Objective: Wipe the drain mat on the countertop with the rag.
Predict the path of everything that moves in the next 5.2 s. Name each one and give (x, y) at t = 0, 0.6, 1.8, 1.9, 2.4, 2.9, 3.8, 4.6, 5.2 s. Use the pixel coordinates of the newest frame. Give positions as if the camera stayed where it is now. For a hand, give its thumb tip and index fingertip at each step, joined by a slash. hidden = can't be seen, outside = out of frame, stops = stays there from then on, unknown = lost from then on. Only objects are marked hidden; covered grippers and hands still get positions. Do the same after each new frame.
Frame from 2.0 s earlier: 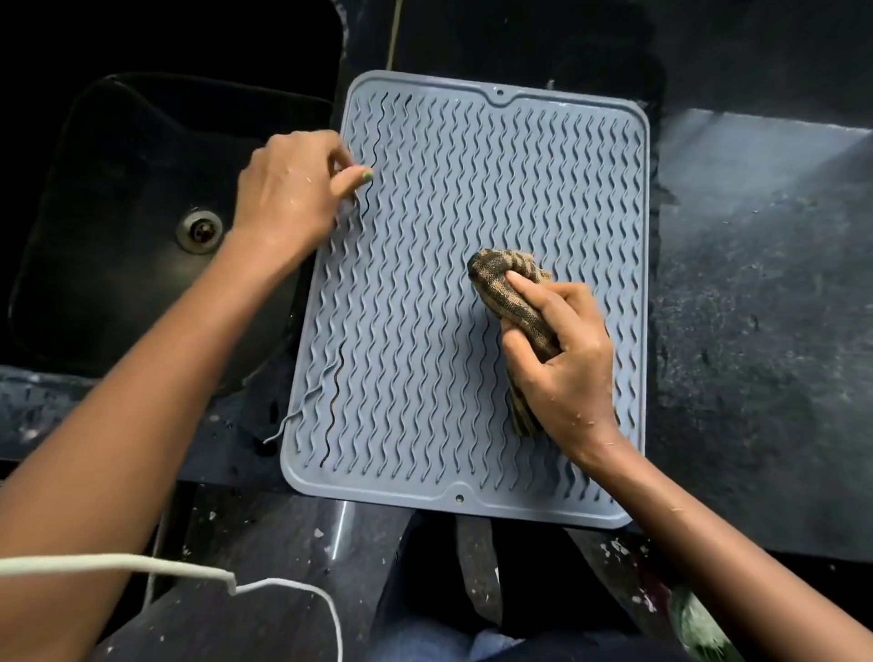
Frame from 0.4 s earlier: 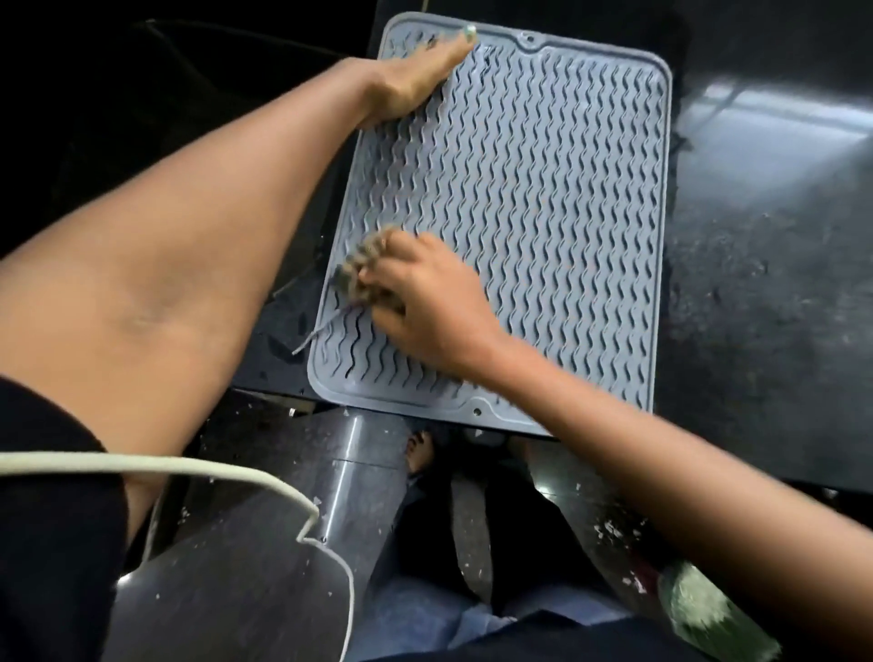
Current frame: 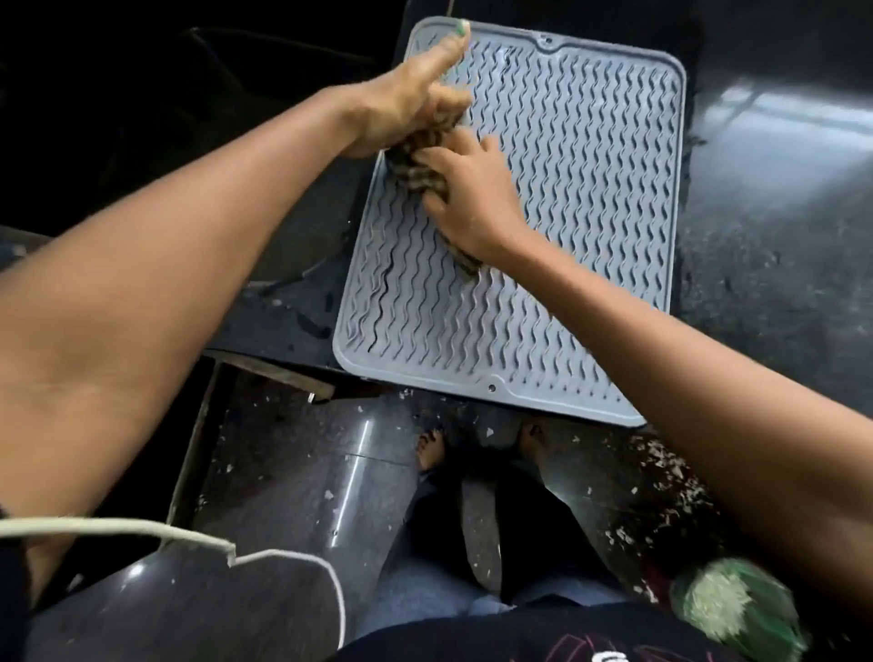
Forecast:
brown checkered rag: (424, 171) (400, 220) (636, 285) (656, 252) (573, 192) (667, 241) (594, 41) (606, 38) (521, 1)
left hand: (472, 43)/(478, 121) (471, 58)/(464, 114) (590, 134)/(571, 199) (631, 164)/(618, 212) (602, 171)/(573, 146) (656, 201)/(548, 65) (508, 104)/(476, 68) (509, 95)/(461, 50) (545, 104)/(525, 41)
right hand: (431, 183)/(423, 142) (406, 245)/(392, 200) (634, 260)/(611, 229) (670, 210)/(625, 172) (634, 257)/(634, 237) (687, 160)/(693, 132) (583, 23)/outside (603, 47)/(555, 35) (523, 4)/outside

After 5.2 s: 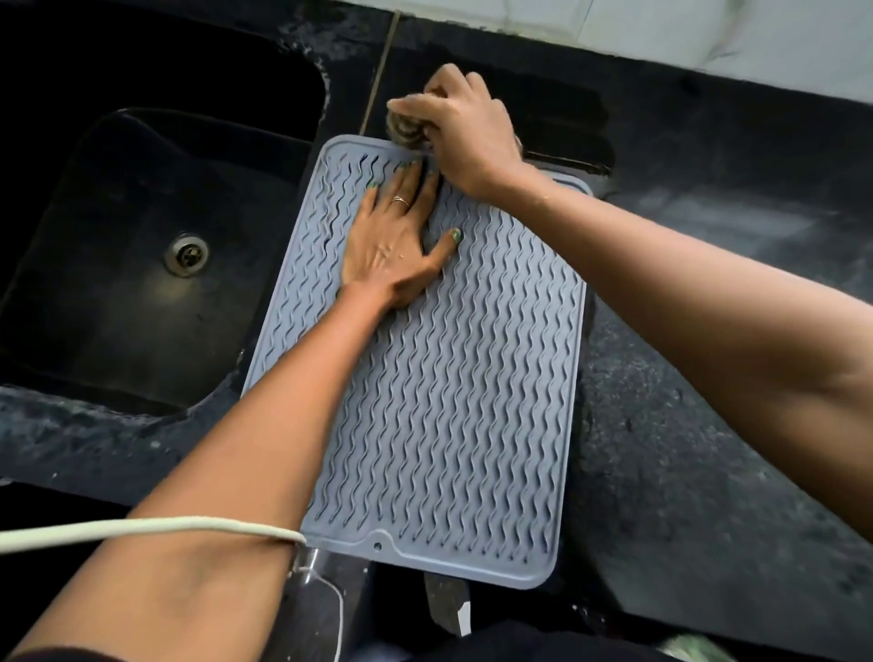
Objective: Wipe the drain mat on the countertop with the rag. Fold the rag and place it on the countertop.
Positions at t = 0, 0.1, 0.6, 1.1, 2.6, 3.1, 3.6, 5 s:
brown checkered rag: (426, 130) (431, 146) (611, 137) (669, 189) (328, 486) (382, 514) (453, 532) (488, 373)
left hand: (454, 227)/(434, 164) (453, 225)/(431, 162) (457, 231)/(449, 160) (461, 231)/(467, 181) (408, 386)/(414, 302) (451, 382)/(466, 307) (485, 374)/(487, 308) (462, 290)/(459, 263)
right hand: (427, 134)/(397, 107) (413, 158)/(387, 146) (586, 152)/(549, 150) (619, 193)/(627, 186) (321, 514)/(264, 492) (413, 498)/(347, 499) (495, 513)/(424, 524) (524, 416)/(525, 310)

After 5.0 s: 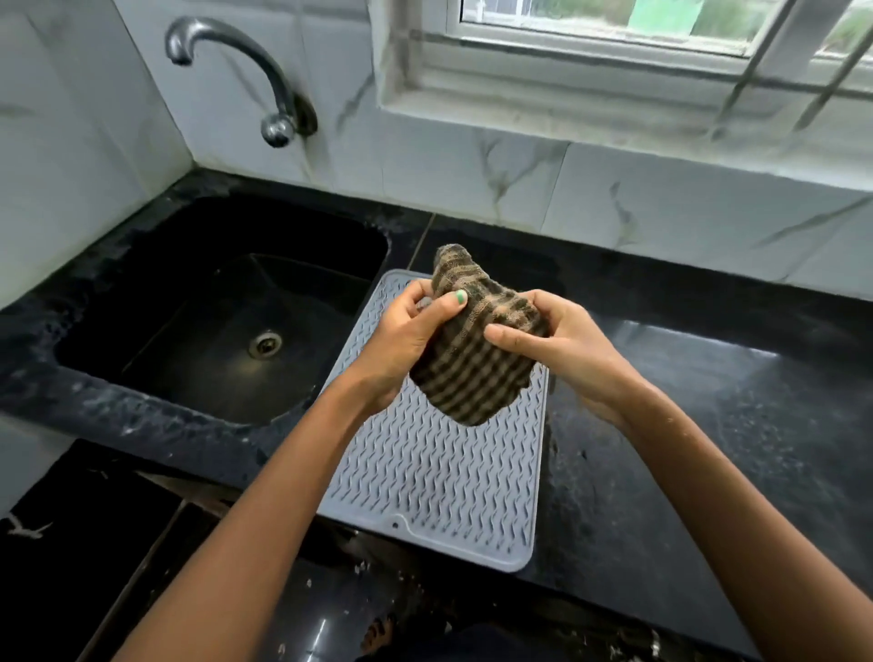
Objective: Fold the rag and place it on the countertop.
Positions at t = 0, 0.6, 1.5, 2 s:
brown checkered rag: (473, 341) (463, 271) (490, 300) (567, 472)
left hand: (462, 299)/(462, 299) (453, 247)/(442, 226) (523, 261)/(507, 256) (547, 422)/(538, 415)
right hand: (485, 335)/(491, 314) (519, 278)/(537, 262) (517, 306)/(530, 290) (600, 459)/(608, 430)

